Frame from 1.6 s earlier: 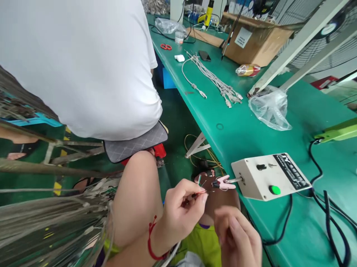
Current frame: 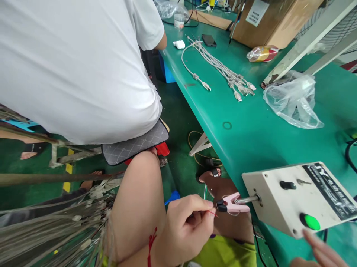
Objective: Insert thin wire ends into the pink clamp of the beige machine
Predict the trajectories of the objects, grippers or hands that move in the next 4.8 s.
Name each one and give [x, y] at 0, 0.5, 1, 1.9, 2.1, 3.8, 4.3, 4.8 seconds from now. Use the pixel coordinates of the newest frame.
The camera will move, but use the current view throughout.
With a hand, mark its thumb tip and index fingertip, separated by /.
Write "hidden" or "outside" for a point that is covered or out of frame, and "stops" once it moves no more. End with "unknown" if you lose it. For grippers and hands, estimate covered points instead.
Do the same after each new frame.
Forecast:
grey cable with thin coloured wire ends: [206, 210] [198, 217] [210, 234] [203, 228] [200, 216] [199, 226] [208, 236] [210, 229]
left hand: [207, 208]/[212, 213] [201, 214]/[205, 218] [208, 229]/[216, 242] [201, 222]/[208, 231] [197, 214]/[205, 221] [202, 226]/[205, 235] [210, 235]/[214, 246] [213, 262]/[212, 260]

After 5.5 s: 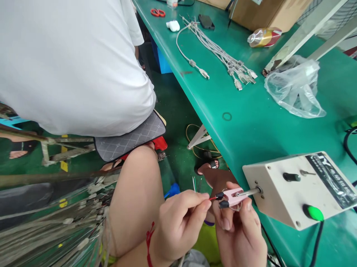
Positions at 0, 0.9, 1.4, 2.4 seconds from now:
grey cable with thin coloured wire ends: [210, 200] [213, 202] [204, 221] [205, 213]
left hand: [204, 201]/[208, 202] [208, 201]/[213, 207] [207, 229]/[212, 224] [199, 213]/[209, 219]

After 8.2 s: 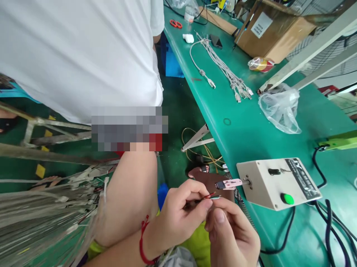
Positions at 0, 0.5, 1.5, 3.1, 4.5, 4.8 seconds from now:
grey cable with thin coloured wire ends: [206, 198] [208, 197] [209, 198] [204, 183] [204, 199] [211, 216]
left hand: [210, 200]/[208, 201] [209, 201]/[211, 200] [217, 198]/[210, 203] [216, 182]/[208, 188] [201, 202]/[205, 203] [209, 215]/[212, 216]
right hand: [212, 208]/[213, 201] [214, 201]/[211, 202] [207, 201]/[213, 204] [244, 182]/[225, 186] [223, 214]/[216, 208] [221, 206]/[211, 212]

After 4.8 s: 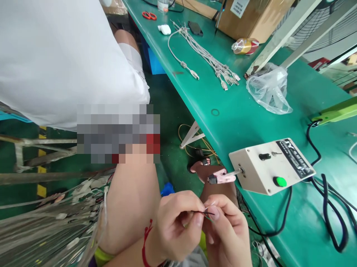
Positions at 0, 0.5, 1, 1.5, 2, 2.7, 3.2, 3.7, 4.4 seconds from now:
grey cable with thin coloured wire ends: [203, 213] [201, 213] [192, 193] [193, 179] [196, 179] [196, 181] [199, 208] [200, 205] [199, 185]
left hand: [201, 212]/[204, 213] [210, 216]/[208, 218] [197, 196]/[195, 200] [194, 181]/[194, 186] [199, 182]/[197, 188] [197, 185]/[197, 189] [206, 217]/[203, 216] [206, 207]/[207, 211] [198, 185]/[202, 185]
right hand: [211, 202]/[204, 208] [210, 200]/[206, 205] [231, 177]/[216, 167] [238, 174]/[214, 167] [234, 173]/[218, 169] unknown

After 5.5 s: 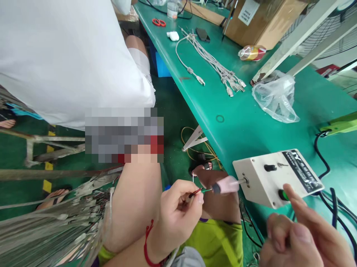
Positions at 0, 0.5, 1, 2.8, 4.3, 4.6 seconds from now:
grey cable with thin coloured wire ends: [196, 192] [204, 214] [197, 198] [202, 212] [204, 226] [198, 210]
left hand: [199, 193]/[200, 199] [206, 216]/[211, 217] [199, 200]/[201, 205] [203, 217]/[207, 215] [205, 231]/[207, 235] [199, 211]/[199, 215]

